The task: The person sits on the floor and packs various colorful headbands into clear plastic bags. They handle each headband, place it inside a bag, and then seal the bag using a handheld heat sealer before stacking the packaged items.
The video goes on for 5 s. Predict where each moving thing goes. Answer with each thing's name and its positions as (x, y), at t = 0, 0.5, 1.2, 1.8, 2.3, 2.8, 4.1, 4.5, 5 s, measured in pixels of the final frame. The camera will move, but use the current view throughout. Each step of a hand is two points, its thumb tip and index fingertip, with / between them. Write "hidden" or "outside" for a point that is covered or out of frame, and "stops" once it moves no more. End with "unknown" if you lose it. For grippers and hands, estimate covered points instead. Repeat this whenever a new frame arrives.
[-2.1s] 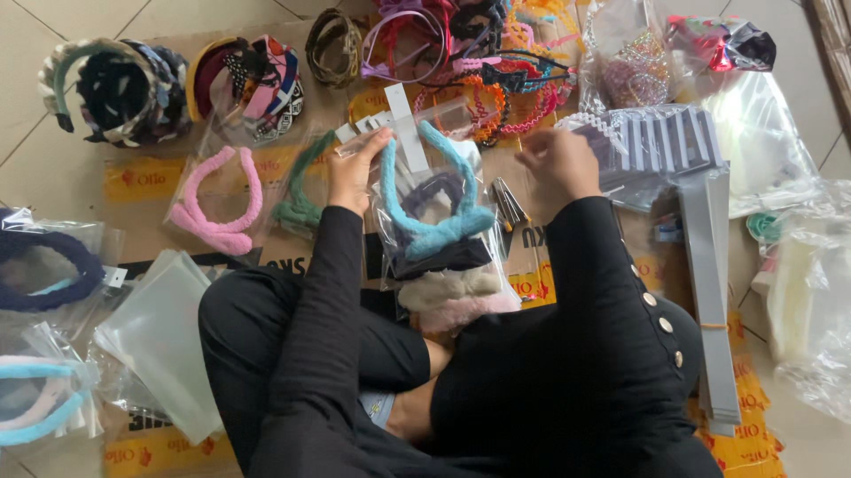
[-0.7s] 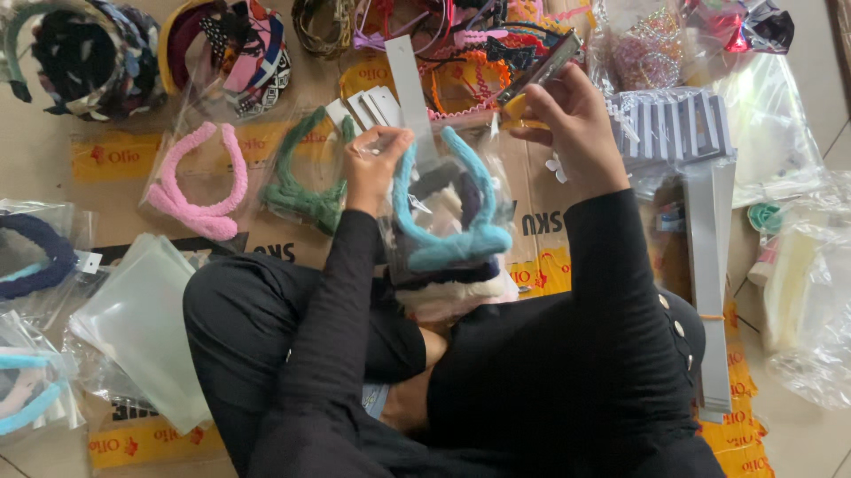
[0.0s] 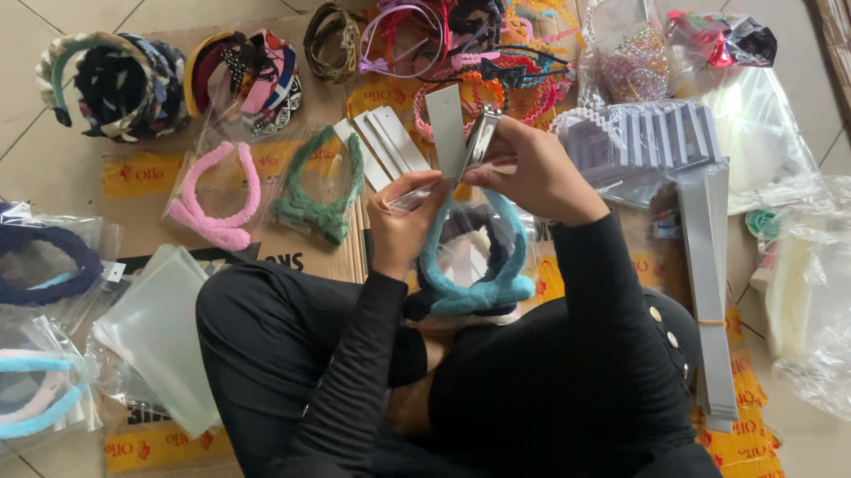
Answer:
light blue bow headband in clear bag: (475, 252) (476, 256) (417, 195) (402, 193) stops
pink bow headband in clear bag: (218, 194) (218, 194) (218, 194) (218, 194) (218, 194) (237, 200) (427, 245) (427, 249) (418, 253)
small metal stapler: (479, 143) (474, 149) (522, 136) (511, 194) (508, 195) (511, 198) hidden (508, 214) (508, 214)
white header card strip: (447, 127) (448, 129) (367, 107) (369, 117) stops
left hand: (451, 188)/(446, 175) (464, 198)/(443, 176) (374, 161)/(312, 132) (363, 181)/(342, 161) (205, 201)/(154, 178) (213, 217)/(199, 216) (399, 195)/(391, 195) (368, 189)/(375, 180) (344, 202)/(368, 203)
right hand: (453, 184)/(474, 150) (456, 184)/(473, 165) (513, 157)/(531, 133) (508, 202)/(524, 195) (501, 210)/(525, 195) (500, 189)/(516, 172) (444, 178)/(439, 169) (457, 165)/(432, 150) (472, 182)/(441, 192)

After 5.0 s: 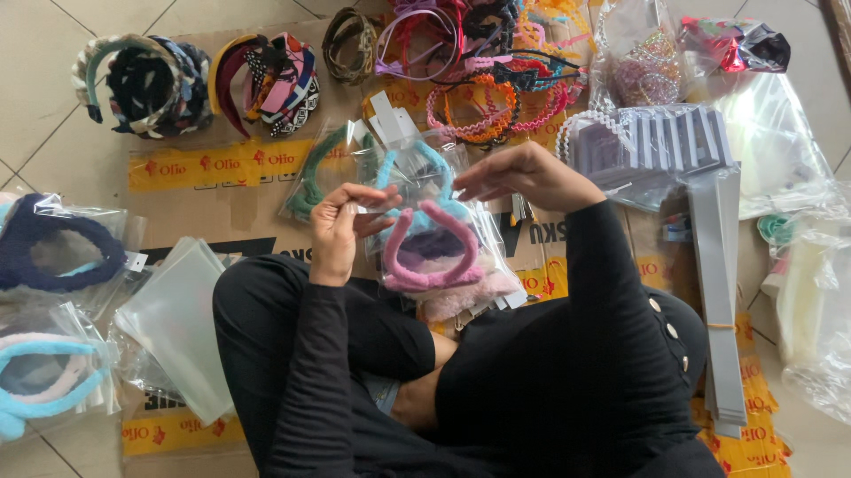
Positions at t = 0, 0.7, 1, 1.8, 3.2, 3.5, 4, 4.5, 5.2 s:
pink bow headband in clear bag: (431, 244) (428, 245) (429, 244) (429, 214) (453, 219) (471, 245) (472, 256) (457, 250) (400, 172)
small metal stapler: (520, 208) (520, 208) (520, 208) (520, 208) (531, 83) (487, 134) (478, 152) (475, 132) (514, 176)
white header card strip: hidden hidden hidden hidden (430, 116) (451, 142) (442, 160) (431, 147) (387, 107)
left hand: (359, 196)/(381, 198) (385, 201)/(378, 194) (363, 206)/(377, 208) (418, 153)/(408, 146) (426, 151)/(419, 152) (447, 178)/(445, 171) (463, 202)/(443, 184) (440, 199)/(420, 155) (328, 180)/(289, 166)
right hand: (484, 177)/(454, 187) (466, 186)/(443, 173) (466, 180)/(448, 189) (467, 144)/(466, 122) (513, 105)/(521, 80) (466, 172)/(484, 142) (464, 181)/(483, 159) (459, 164)/(472, 132) (501, 190)/(524, 182)

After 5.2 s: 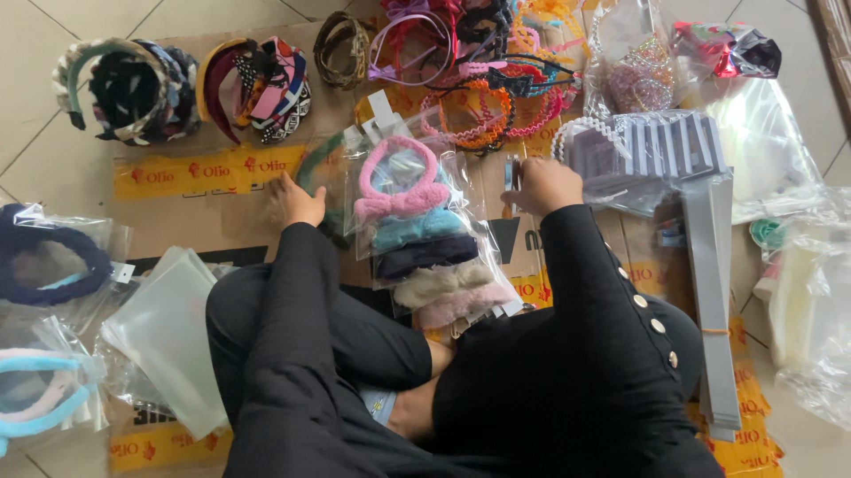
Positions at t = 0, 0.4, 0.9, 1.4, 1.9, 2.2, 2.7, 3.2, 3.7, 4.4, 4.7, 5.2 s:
green plush bow headband: (323, 186) (314, 184) (338, 183) (425, 258) (425, 265) (423, 269) (432, 280) (396, 186) (399, 195) (411, 268) (412, 250) (406, 266)
small metal stapler: (512, 183) (519, 201) hidden hidden hidden hidden hidden hidden hidden hidden hidden hidden
clear plastic bag: (323, 183) (316, 178) (334, 176) (425, 256) (426, 262) (424, 268) (433, 279) (394, 188) (395, 191) (402, 274) (396, 264) (346, 285)
left hand: (323, 186)/(282, 171) (313, 188)/(301, 183) (320, 212)/(318, 213) (379, 213)/(382, 201) (386, 187)/(399, 169) (398, 197)/(419, 199) (424, 216)/(420, 208) (339, 132)/(336, 136) (358, 138)/(351, 142) (430, 223)/(415, 198) (385, 277)/(376, 249) (368, 274)/(360, 253)
right hand: (499, 197)/(522, 188) (509, 211)/(532, 200) (450, 174)/(437, 144) (434, 215)/(423, 178) (450, 210)/(440, 184) (450, 210)/(444, 187) (449, 217)/(448, 217) (471, 164)/(480, 125) (463, 167)/(468, 143) (426, 227)/(435, 212) (451, 189)/(447, 192) (435, 232)/(429, 235)

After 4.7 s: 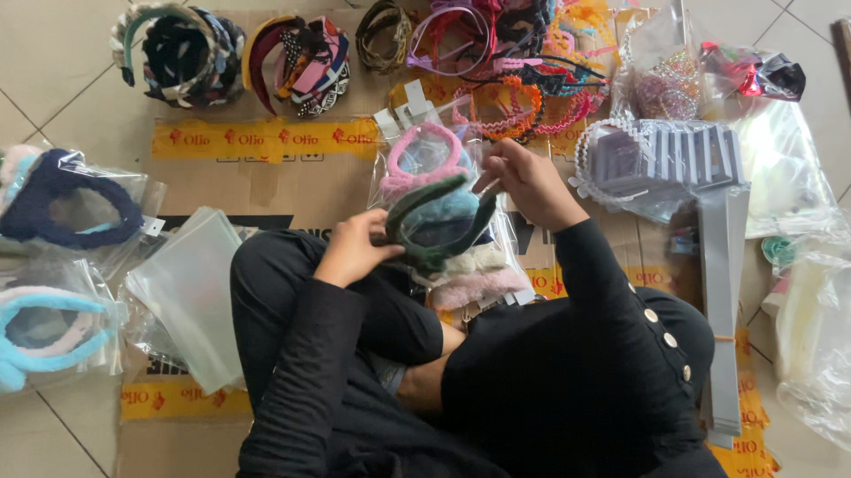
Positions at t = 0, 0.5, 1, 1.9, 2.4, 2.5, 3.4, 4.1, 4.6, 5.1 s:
green plush bow headband: (439, 223) (433, 236) (487, 121) (463, 168) (475, 131) (476, 107) (559, 119) (468, 166) (531, 140) (473, 139)
clear plastic bag: (432, 223) (390, 233) (281, 178) (272, 186) stops
clear plastic bag with adhesive flap: hidden hidden (177, 286) (177, 286) (177, 268) (219, 251) (460, 212) (448, 273) (467, 236) (472, 246)
left hand: (407, 251)/(401, 224) (393, 244)/(388, 223) (260, 188)/(245, 188) (210, 279)/(178, 278) (177, 226)/(159, 208) (261, 213)/(250, 183) (392, 228)/(387, 220) (458, 218)/(436, 225) (419, 199)/(393, 221) (443, 195)/(437, 212)
right hand: (483, 168)/(478, 171) (464, 207)/(457, 211) (564, 112)/(547, 123) (520, 146)/(510, 161) (520, 137)/(512, 92) (511, 146)/(487, 123) (574, 135)/(565, 145) (461, 247)/(458, 216) (553, 130)/(537, 145) (588, 143)/(566, 114)

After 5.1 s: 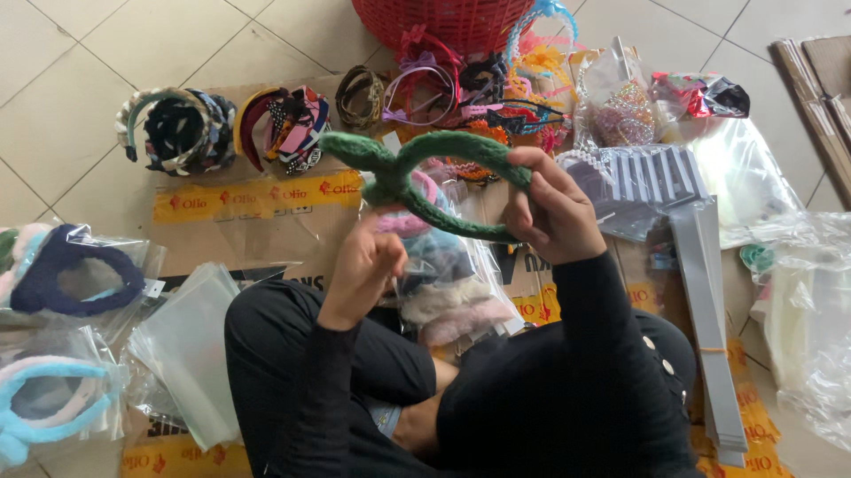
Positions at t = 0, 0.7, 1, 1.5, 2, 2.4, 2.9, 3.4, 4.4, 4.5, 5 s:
green plush bow headband: (432, 183) (421, 175) (485, 137) (499, 187) (434, 302) (419, 252) (424, 175) (422, 206) (420, 215) (420, 218) (372, 165)
clear plastic bag with adhesive flap: (439, 279) (429, 279) (445, 304) (460, 302) (430, 307) (405, 263) (447, 173) (456, 207) (464, 212) (464, 216) (389, 132)
left hand: (403, 236)/(406, 251) (396, 214)/(391, 226) (426, 272)/(417, 262) (429, 298)/(426, 286) (479, 291)/(475, 279) (482, 242)/(464, 184) (402, 180)/(399, 185) (405, 183)/(397, 181) (408, 180)/(403, 194) (422, 200)/(417, 199) (331, 175)/(338, 163)
right hand: (534, 177)/(511, 154) (508, 169)/(477, 155) (580, 140)/(557, 110) (596, 150)/(571, 140) (472, 254)/(462, 262) (454, 251)/(447, 263) (513, 194)/(484, 181) (507, 203)/(473, 204) (495, 208)/(471, 213) (498, 207)/(472, 215) (551, 132)/(526, 124)

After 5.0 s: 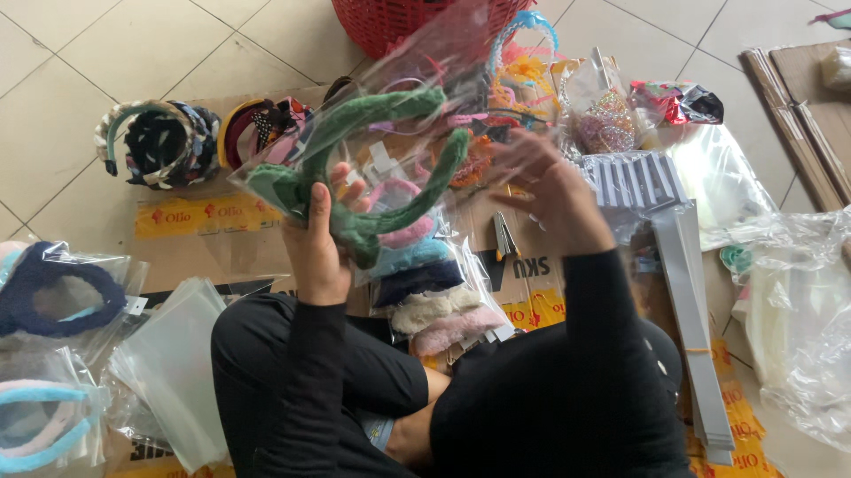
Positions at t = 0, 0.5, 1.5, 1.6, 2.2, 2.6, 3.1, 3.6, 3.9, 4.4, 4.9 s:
green plush bow headband: (362, 173) (443, 233) (451, 255) (450, 249) (446, 269) (442, 267) (443, 264) (435, 271) (436, 270) (442, 275) (443, 269)
clear plastic bag with adhesive flap: (379, 139) (442, 200) (447, 231) (448, 239) (440, 256) (436, 254) (438, 251) (432, 256) stops
left hand: (321, 182)/(328, 171) (366, 218)/(375, 177) (393, 197)/(404, 188) (389, 195)/(400, 190) (371, 200)/(392, 204) (391, 210)/(389, 216) (426, 233)/(398, 194) (430, 228)/(408, 208) (411, 221)/(400, 207) (409, 221)/(401, 214) (368, 214)/(389, 219)
right hand: (538, 138)/(513, 130) (478, 195)/(475, 190) (510, 187)/(489, 171) (519, 178)/(495, 170) (499, 186)/(475, 194) (481, 206)/(462, 197) (444, 231)/(447, 184) (444, 229)/(442, 200) (463, 202)/(452, 188) (469, 200)/(449, 186) (489, 196)/(464, 202)

